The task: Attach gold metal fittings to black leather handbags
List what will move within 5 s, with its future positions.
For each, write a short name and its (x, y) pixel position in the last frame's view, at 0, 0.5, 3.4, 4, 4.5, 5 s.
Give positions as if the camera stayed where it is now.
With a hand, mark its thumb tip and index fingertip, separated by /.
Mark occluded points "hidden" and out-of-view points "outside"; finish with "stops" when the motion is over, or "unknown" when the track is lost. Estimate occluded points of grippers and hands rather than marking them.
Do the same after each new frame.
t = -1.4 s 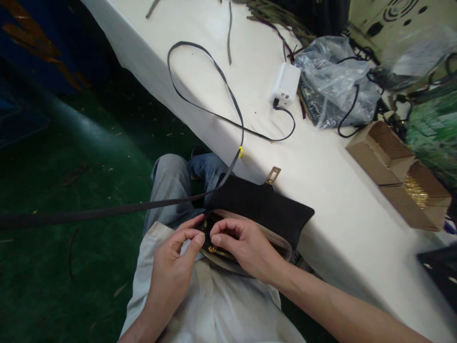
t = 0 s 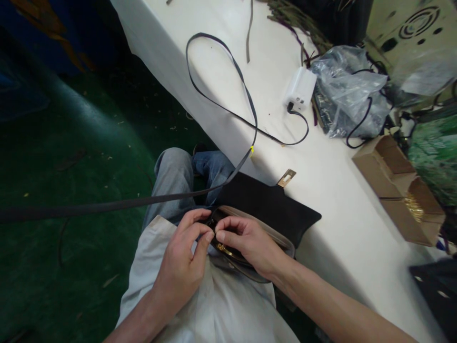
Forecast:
black leather handbag with gold clasp: (257, 223) (256, 221) (229, 243) (231, 241) (246, 241) (252, 245)
left hand: (207, 231)/(214, 239) (208, 228)/(208, 219) (212, 278)/(223, 251) (213, 283)/(226, 251) (223, 280)/(234, 247) (221, 237)/(228, 241)

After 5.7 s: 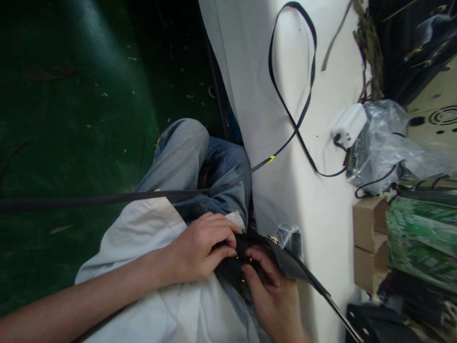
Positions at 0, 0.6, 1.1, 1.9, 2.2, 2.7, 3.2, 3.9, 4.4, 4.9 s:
black leather handbag with gold clasp: (256, 261) (257, 259) (256, 259) (258, 260) (259, 262) (261, 265) (259, 260) (258, 254) (261, 251) (260, 250)
left hand: (235, 249)/(234, 254) (238, 248)/(236, 253) (238, 248)/(235, 254) (241, 252)/(235, 256) (241, 253)/(233, 258) (243, 257)/(244, 252) (235, 253)/(240, 248) (228, 250)/(239, 245) (230, 257)/(241, 243) (234, 254)/(240, 244)
right hand: (248, 263)/(243, 254) (250, 265)/(242, 250) (249, 267)/(243, 254) (251, 269)/(244, 261) (252, 272)/(244, 264) (253, 273)/(245, 264) (250, 267)/(244, 258) (242, 264)/(238, 268) (244, 259)/(243, 266) (245, 259)/(244, 264)

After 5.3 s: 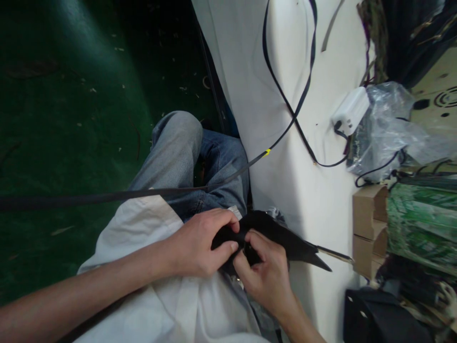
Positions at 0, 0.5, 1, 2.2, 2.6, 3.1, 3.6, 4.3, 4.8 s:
left hand: (233, 245)/(238, 235) (248, 246)/(239, 227) (229, 236)/(239, 222) (230, 230)/(239, 219) (229, 229)/(237, 216) (227, 228)/(239, 219) (229, 231)/(240, 224) (233, 234)/(249, 225) (234, 235)/(249, 221)
right hand: (241, 249)/(244, 256) (247, 247)/(249, 248) (239, 240)/(244, 248) (239, 235)/(241, 242) (239, 234)/(242, 242) (239, 235)/(234, 243) (231, 237)/(234, 245) (235, 234)/(234, 240) (236, 232)/(239, 239)

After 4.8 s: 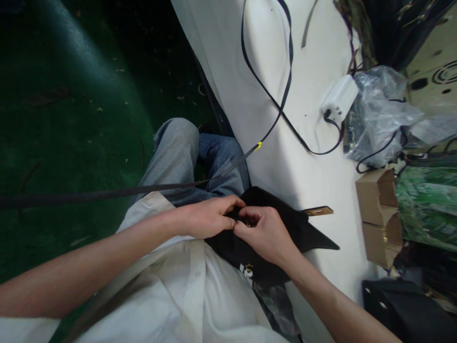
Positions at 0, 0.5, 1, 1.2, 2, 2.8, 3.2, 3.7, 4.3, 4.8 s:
right hand: (237, 224)/(241, 231) (241, 224)/(246, 230) (243, 226)/(244, 230) (244, 230)/(242, 233) (237, 227)/(235, 231) stops

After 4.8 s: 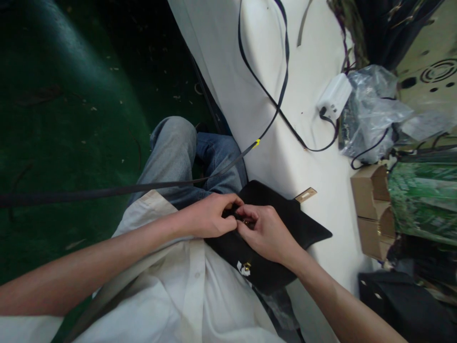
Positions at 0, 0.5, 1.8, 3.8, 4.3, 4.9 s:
black leather handbag with gold clasp: (264, 238) (266, 239) (262, 244) (212, 213) (214, 226) (218, 245)
left hand: (233, 221)/(248, 214) (236, 224)/(251, 219) (233, 210)/(244, 212) (245, 242)/(243, 243) unknown
right hand: (239, 224)/(236, 230) (241, 225)/(243, 234) (250, 243)/(240, 234) (301, 242)/(287, 235) (373, 190)/(375, 193) (384, 185)/(381, 189)

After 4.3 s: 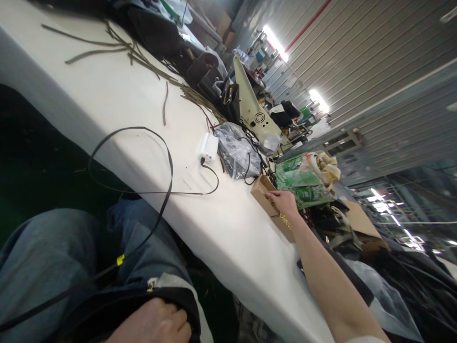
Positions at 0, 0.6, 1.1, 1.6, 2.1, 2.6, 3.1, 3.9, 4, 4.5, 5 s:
tiny metal screw: hidden hidden (186, 337) hidden hidden hidden hidden hidden hidden hidden (250, 220)
right hand: (266, 193)/(269, 194) (267, 189)/(269, 191) (191, 342)/outside (192, 318)/(196, 323) (196, 307)/(196, 317) (211, 324)/(212, 340) (216, 326)/outside (216, 326)/outside (216, 328)/outside (253, 218)/(253, 218) (256, 219)/(257, 219)

